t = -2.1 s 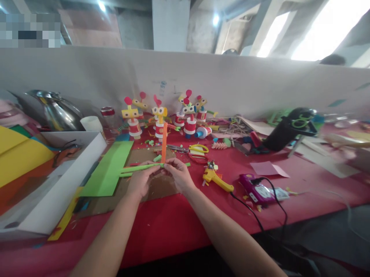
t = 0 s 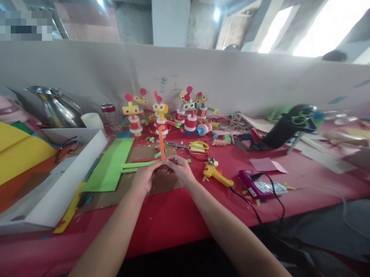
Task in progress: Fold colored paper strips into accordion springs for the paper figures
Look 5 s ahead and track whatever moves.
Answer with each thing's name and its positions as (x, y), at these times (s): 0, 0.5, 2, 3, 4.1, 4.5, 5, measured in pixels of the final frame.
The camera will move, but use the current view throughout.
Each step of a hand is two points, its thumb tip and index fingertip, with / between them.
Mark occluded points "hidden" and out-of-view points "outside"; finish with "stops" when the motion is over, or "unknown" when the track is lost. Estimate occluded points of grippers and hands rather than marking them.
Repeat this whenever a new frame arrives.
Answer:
joined orange and green paper strips: (163, 157) (160, 157) (161, 158) (166, 159) (165, 169) (164, 164) (164, 167)
left hand: (163, 161)/(162, 161) (160, 161)/(158, 158) (164, 163)/(161, 161) (163, 164)/(161, 162) (165, 163)/(163, 160) (163, 160)/(158, 154) (164, 162)/(164, 161)
right hand: (166, 160)/(167, 161) (161, 167)/(163, 159) (164, 164)/(165, 161) stops

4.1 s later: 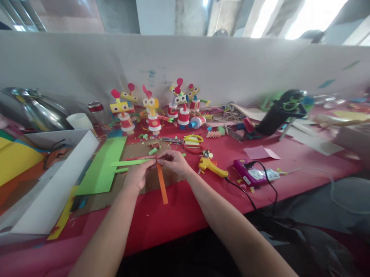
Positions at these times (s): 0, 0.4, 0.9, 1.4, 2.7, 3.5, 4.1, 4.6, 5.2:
joined orange and green paper strips: (158, 165) (157, 160) (157, 163) (156, 167) (158, 157) (159, 155) (158, 153) (159, 152) (157, 159)
left hand: (158, 160)/(156, 157) (155, 156)/(151, 151) (157, 159)/(157, 157) (158, 161)/(155, 161) (159, 159)/(156, 158) (157, 158)/(155, 158) (157, 157)/(154, 159) (158, 158)/(157, 158) (158, 161)/(156, 161)

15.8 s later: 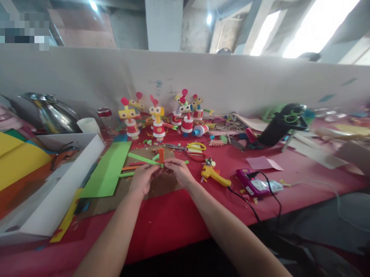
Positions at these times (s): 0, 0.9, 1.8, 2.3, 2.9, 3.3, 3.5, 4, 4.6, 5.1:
joined orange and green paper strips: (161, 161) (160, 166) (160, 165) (158, 163) (168, 160) (163, 160) (162, 161) (170, 158) (173, 156) (172, 155)
left hand: (162, 165)/(159, 165) (163, 166)/(161, 165) (163, 165)/(160, 165) (164, 170)/(156, 164) (147, 158)/(132, 153) (164, 163)/(162, 162) (160, 163)/(160, 162) (154, 160)/(152, 158) (116, 187)/(114, 188) (116, 190)/(116, 189)
right hand: (165, 164)/(164, 163) (165, 162)/(164, 163) (164, 163)/(163, 165) (165, 172)/(163, 172) (170, 159)/(171, 162) (164, 163)/(165, 165) (163, 164)/(163, 164) (169, 160)/(170, 163) (172, 157)/(173, 159) (172, 157)/(173, 159)

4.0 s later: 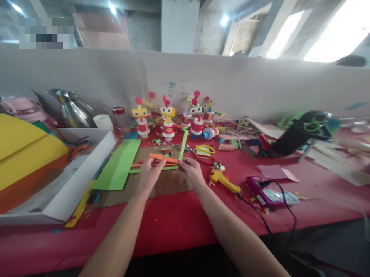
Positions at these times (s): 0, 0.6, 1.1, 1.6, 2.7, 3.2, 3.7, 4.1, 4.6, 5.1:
green paper sheet: (119, 165) (121, 162) (121, 166) (10, 140) (64, 158) stops
black smartphone: hidden hidden hidden (115, 165) (110, 164) (114, 164) (119, 157) (117, 156) (121, 155) (123, 153)
left hand: (164, 159)/(162, 157) (126, 182)/(124, 183) (126, 185)/(125, 184) (30, 183)/(11, 163) (133, 153)/(135, 150) (139, 156)/(136, 146) (127, 160)/(113, 155) (125, 160)/(109, 156) (127, 160)/(112, 154) (130, 156)/(117, 151)

